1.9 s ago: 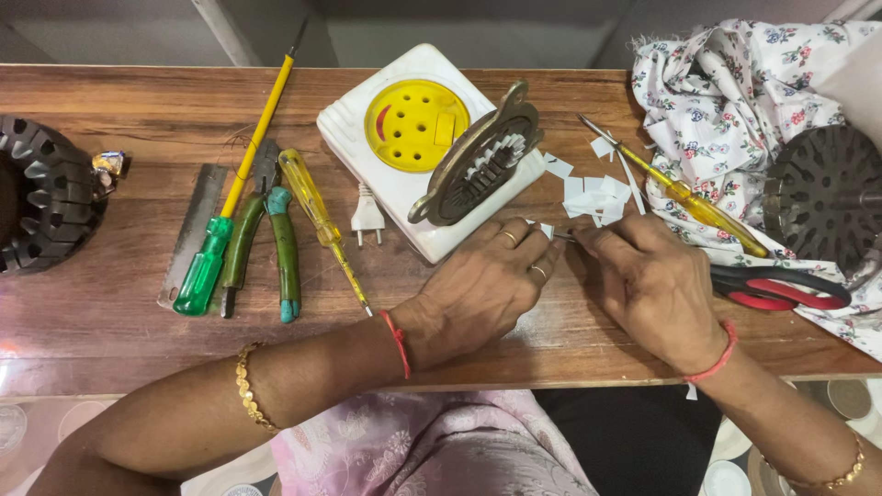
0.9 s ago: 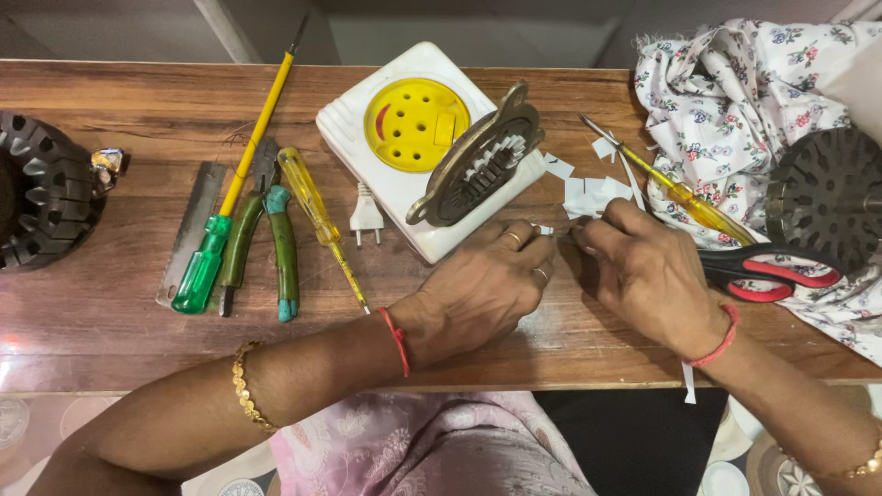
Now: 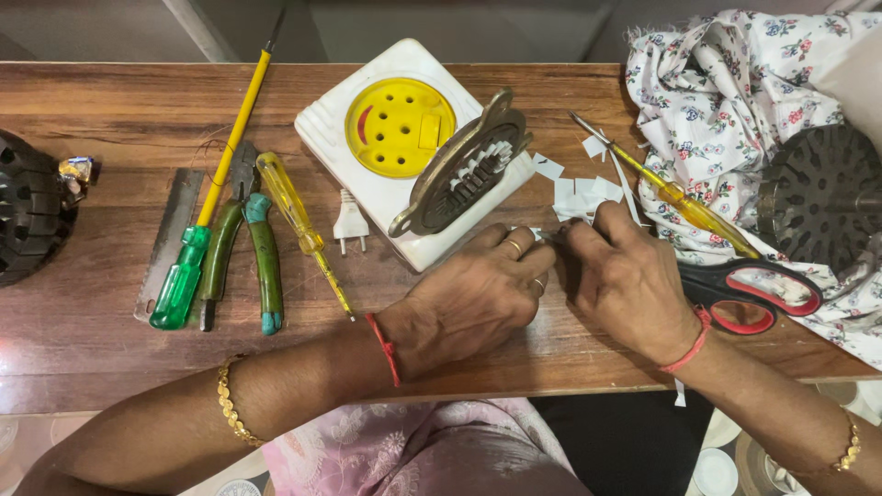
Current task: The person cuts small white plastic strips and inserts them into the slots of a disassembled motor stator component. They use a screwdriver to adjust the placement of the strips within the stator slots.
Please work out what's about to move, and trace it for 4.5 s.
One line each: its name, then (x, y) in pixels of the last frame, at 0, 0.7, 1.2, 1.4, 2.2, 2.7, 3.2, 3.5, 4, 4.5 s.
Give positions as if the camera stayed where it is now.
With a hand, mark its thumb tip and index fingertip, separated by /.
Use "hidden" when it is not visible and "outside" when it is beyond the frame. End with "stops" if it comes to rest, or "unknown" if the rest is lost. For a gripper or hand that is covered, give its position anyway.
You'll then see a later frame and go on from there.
left hand: (519, 301)/(505, 285) (522, 301)/(522, 278) (520, 278)/(543, 238) (506, 280)/(551, 192) (500, 275)/(537, 206) (491, 276)/(509, 201) (495, 275)/(520, 204) (498, 277)/(520, 202) (507, 269)/(523, 205) (504, 270)/(526, 208)
right hand: (587, 255)/(573, 243) (589, 254)/(573, 237) (594, 268)/(580, 257) (587, 276)/(570, 256) (578, 269)/(571, 261) (583, 271)/(574, 261) (587, 272)/(581, 262) (583, 270)/(576, 263) (585, 275)/(580, 262) (590, 280)/(572, 260)

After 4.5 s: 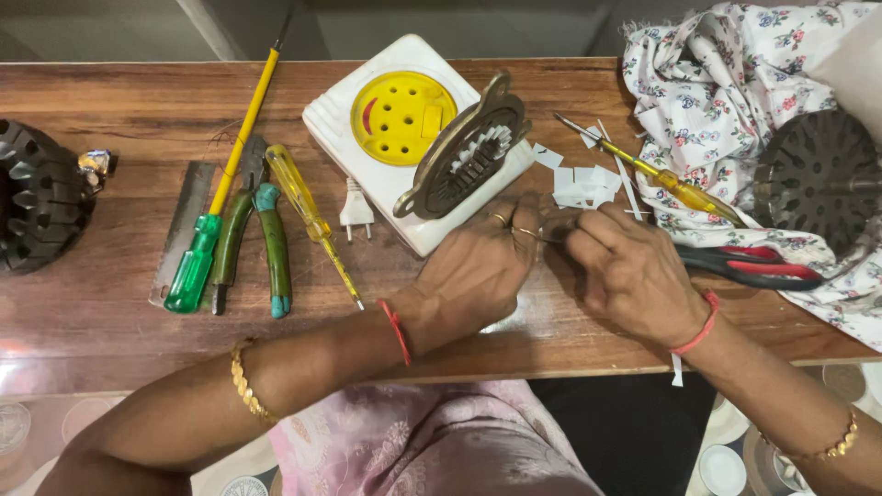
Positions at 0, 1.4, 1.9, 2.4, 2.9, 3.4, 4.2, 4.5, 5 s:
scissors with red and black handles: (696, 259) (666, 296) stops
small white plastic strip: hidden (533, 228) (533, 229) (539, 213) (539, 219) (548, 227) (554, 224) (556, 227) (555, 234)
left hand: (504, 256)/(525, 196) (513, 246)/(535, 172) (512, 256)/(537, 183) (523, 235)/(533, 174) (529, 231)/(532, 147) (536, 229)/(543, 217) (544, 225)/(547, 225) (545, 235)/(555, 233) (551, 245)/(555, 244)
right hand: (588, 265)/(569, 245) (540, 247)/(552, 209) (552, 238)/(550, 223) (567, 230)/(566, 215) (555, 232)/(557, 201) (556, 232)/(553, 230) (564, 220)/(560, 218) (570, 226)/(564, 224) (567, 233)/(567, 237)

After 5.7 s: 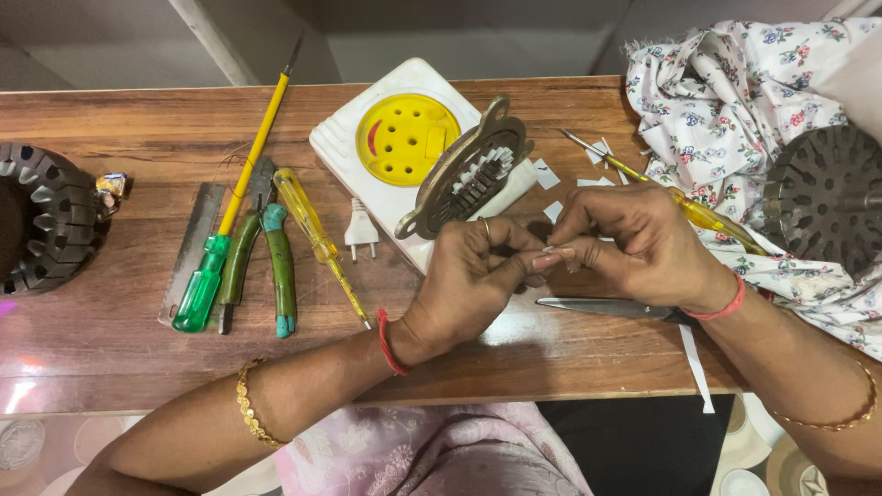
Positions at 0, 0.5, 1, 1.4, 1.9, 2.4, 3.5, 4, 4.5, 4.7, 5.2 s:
small white plastic strip: (549, 249) (550, 252) (552, 257) (555, 243) (561, 242) (554, 247) (559, 263) (563, 282) (568, 245) (563, 242) (547, 254)
left hand: (543, 256)/(551, 256) (546, 263)/(546, 264) (552, 269)/(552, 265) (539, 244)/(544, 242) (545, 250)/(549, 247) (549, 260)/(549, 260) (539, 265)/(533, 269) (536, 283)/(542, 282) (554, 286)/(548, 257) (544, 249)/(546, 251) (534, 246)/(535, 243)
right hand: (564, 247)/(562, 256) (564, 251)/(560, 258) (567, 255)/(566, 262) (573, 243)/(562, 234) (575, 243)/(565, 232) (565, 248)/(564, 254) (575, 262)/(561, 265) (569, 303)/(573, 285) (574, 250)/(580, 241) (569, 262)/(575, 247) (573, 259)/(565, 256)

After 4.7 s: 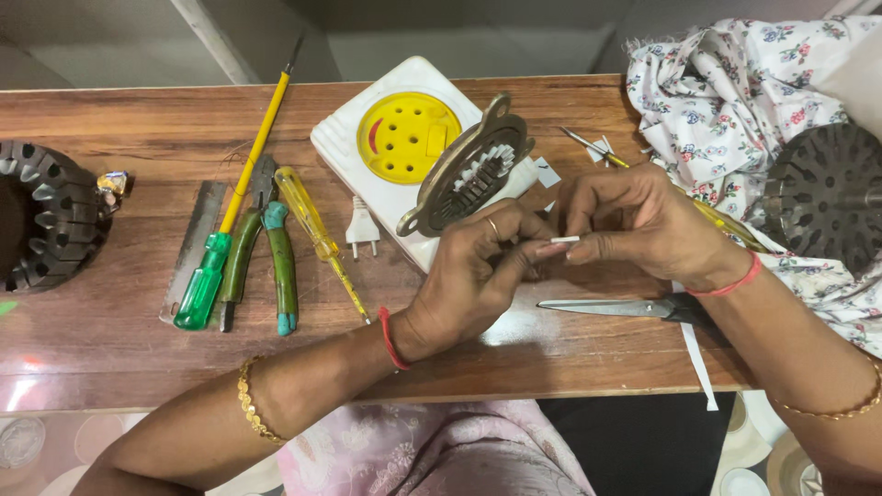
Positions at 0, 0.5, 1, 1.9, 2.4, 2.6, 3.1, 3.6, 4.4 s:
scissors with red and black handles: (667, 309) (667, 309) (667, 309) (667, 309) (667, 309) (667, 309) (705, 299) (734, 272) (706, 277)
small white plastic strip: (565, 240) (549, 251) (549, 259) (542, 262) (542, 268) (546, 277) (540, 268) (533, 258) (534, 260)
left hand: (546, 246)/(548, 248) (536, 244)/(537, 240) (546, 248)/(553, 246) (540, 242)/(529, 247) (547, 241)/(550, 251) (544, 259)/(544, 251) (526, 263)/(547, 241) (520, 314)/(539, 273) (520, 329)/(521, 304)
right hand: (571, 259)/(577, 245) (574, 257)/(567, 254) (564, 261)/(574, 262) (558, 263)/(569, 267) (557, 266)/(570, 272) (578, 292)/(581, 287) (602, 321)/(599, 289) (612, 284)/(598, 264) (594, 284)/(575, 264)

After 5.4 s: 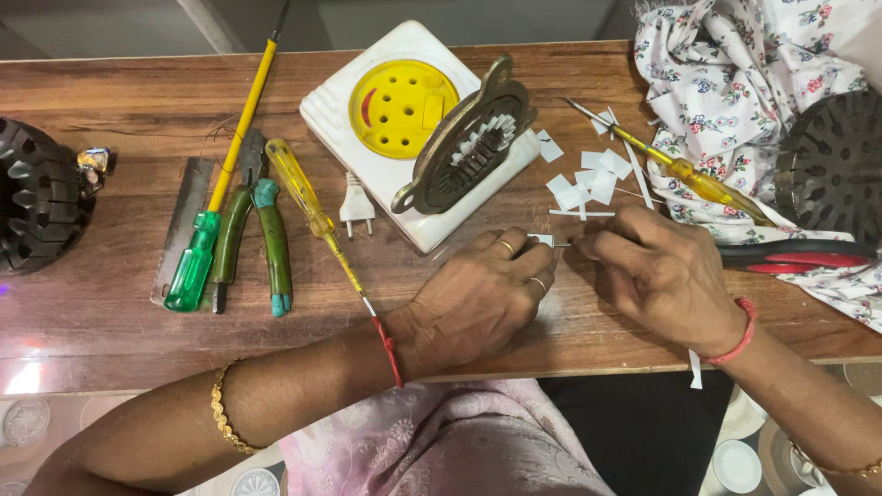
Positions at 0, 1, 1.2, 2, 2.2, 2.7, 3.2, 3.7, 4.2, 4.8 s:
scissors with red and black handles: (735, 255) (723, 255) (723, 249) (714, 248) (713, 251) (711, 247) (702, 238) (705, 238) (700, 239) (700, 246)
left hand: (523, 305)/(540, 274) (525, 306)/(521, 285) (525, 302)/(527, 284) (518, 324)/(542, 273) (522, 317)/(530, 287) (537, 318)/(537, 284) (538, 310)/(539, 273) (533, 299)/(543, 264) (533, 316)/(535, 281) (535, 304)/(530, 279)
right hand: (609, 260)/(584, 245) (608, 261)/(585, 247) (603, 258)/(587, 250) (600, 267)/(584, 249) (599, 263)/(582, 245) (594, 249)/(579, 239) (590, 253)/(575, 242) (595, 254)/(579, 248) (591, 258)/(583, 246) (591, 247)/(576, 236)

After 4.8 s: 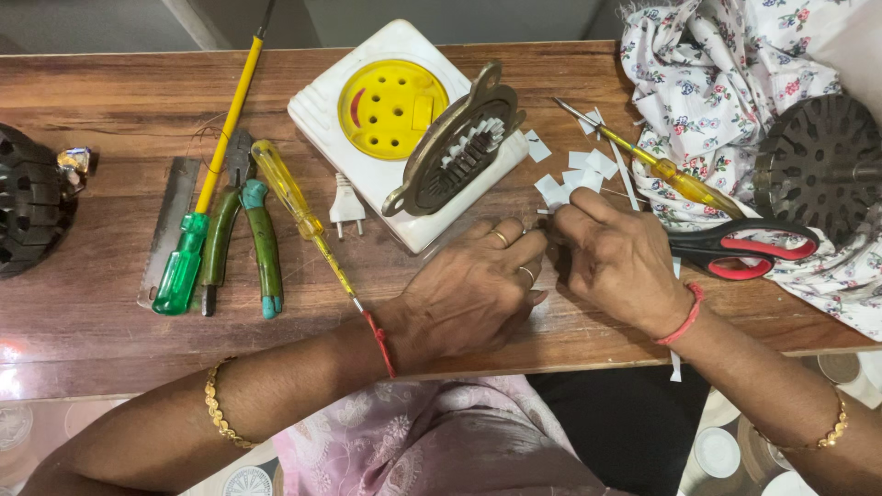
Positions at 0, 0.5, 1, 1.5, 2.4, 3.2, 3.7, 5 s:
scissors with red and black handles: (688, 244) (688, 253) (711, 240) (705, 246) (698, 255) (704, 255) (695, 257) (713, 250)
left hand: (526, 303)/(521, 277) (538, 313)/(522, 287) (523, 279)/(520, 266) (509, 278)/(534, 249) (528, 258)/(538, 165) (508, 247)/(549, 167) (502, 245)/(562, 173) (496, 248)/(563, 191)
right hand: (582, 246)/(566, 234) (578, 242)/(559, 222) (591, 247)/(575, 235) (579, 245)/(579, 236) (580, 262)/(563, 243) (589, 257)/(574, 245) (581, 260)/(562, 245) (587, 237)/(588, 235)

